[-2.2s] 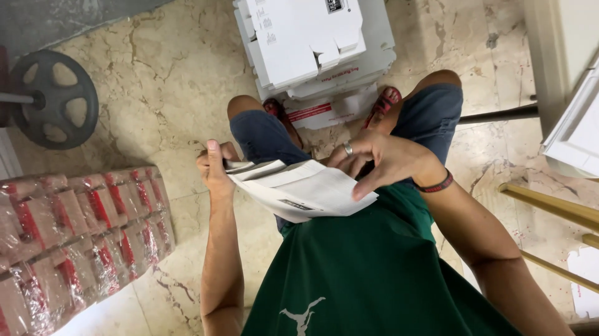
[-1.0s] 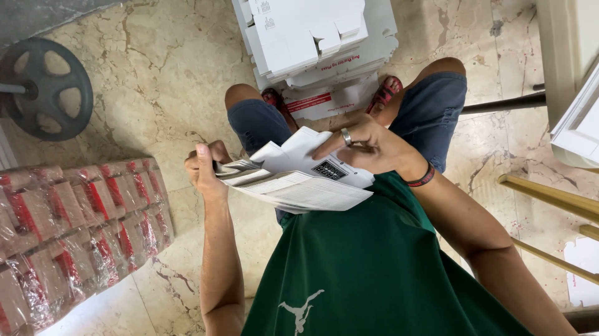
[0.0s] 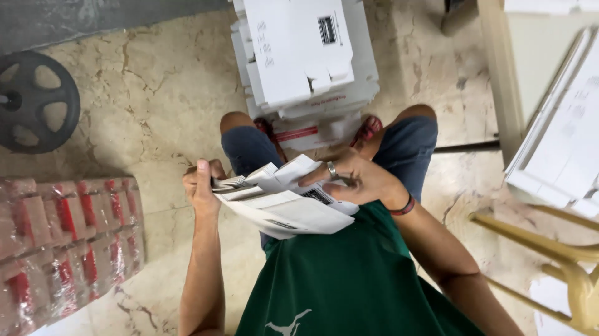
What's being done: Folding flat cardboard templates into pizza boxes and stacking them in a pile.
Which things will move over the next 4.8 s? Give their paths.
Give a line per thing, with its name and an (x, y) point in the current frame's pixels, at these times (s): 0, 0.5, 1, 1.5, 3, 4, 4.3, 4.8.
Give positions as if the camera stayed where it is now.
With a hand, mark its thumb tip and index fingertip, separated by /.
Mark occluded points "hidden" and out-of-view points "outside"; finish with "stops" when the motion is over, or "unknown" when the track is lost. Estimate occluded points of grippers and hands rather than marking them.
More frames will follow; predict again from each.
right hand: (321, 193)/(302, 179) (316, 211)/(298, 181) (314, 206)/(298, 179) (316, 182)/(295, 175) (309, 207)/(294, 186) (306, 201)/(290, 176) (304, 194)/(287, 181) (303, 208)/(289, 182)

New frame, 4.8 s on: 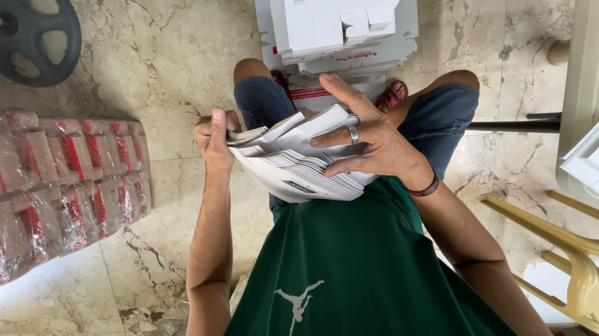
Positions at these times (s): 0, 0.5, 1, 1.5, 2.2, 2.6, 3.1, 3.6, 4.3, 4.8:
stack of white cardboard box templates: (296, 159) (296, 159) (296, 159) (294, 161) (297, 159) (294, 161) (291, 161) (291, 154) (289, 153) (312, 88)
single white cardboard box template: hidden hidden hidden hidden hidden hidden hidden hidden (513, 118) outside
left hand: (218, 111)/(230, 142) (222, 111)/(233, 141) (222, 111)/(237, 139) (224, 112)/(237, 139) (225, 113)/(238, 139) (226, 110)/(242, 136) (226, 111)/(240, 138) (243, 128)/(250, 115) (259, 142)/(244, 109) (290, 168)/(294, 140)
right hand: (325, 176)/(313, 145) (331, 142)/(311, 145) (321, 179)/(311, 144) (326, 146)/(300, 151) (317, 171)/(308, 149) (318, 172)/(299, 145) (312, 181)/(301, 146) (326, 180)/(322, 160) outside outside

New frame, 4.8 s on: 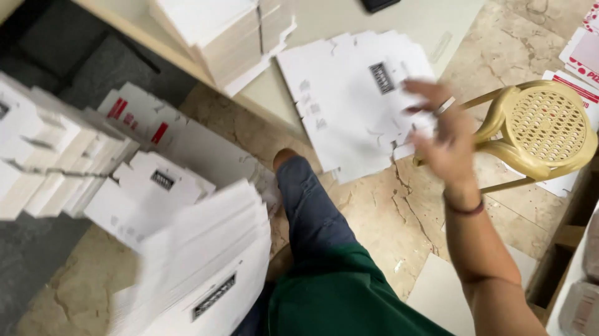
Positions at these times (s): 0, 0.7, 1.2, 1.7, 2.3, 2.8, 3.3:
stack of white cardboard box templates: (198, 271) (382, 92) (431, 86) (332, 66) (181, 228) (145, 202) (141, 205)
left hand: outside/(221, 315) (314, 131)/(275, 103) (439, 84)/(455, 6) (242, 85)/(215, 40) (140, 257)/(134, 254) (112, 233)/(105, 232) (115, 230)/(108, 245)
right hand: (402, 133)/(408, 84) (428, 107)/(474, 60) (436, 108)/(472, 73) (421, 124)/(428, 89) (181, 198)/(196, 180) (150, 173)/(161, 156) (141, 177)/(167, 162)

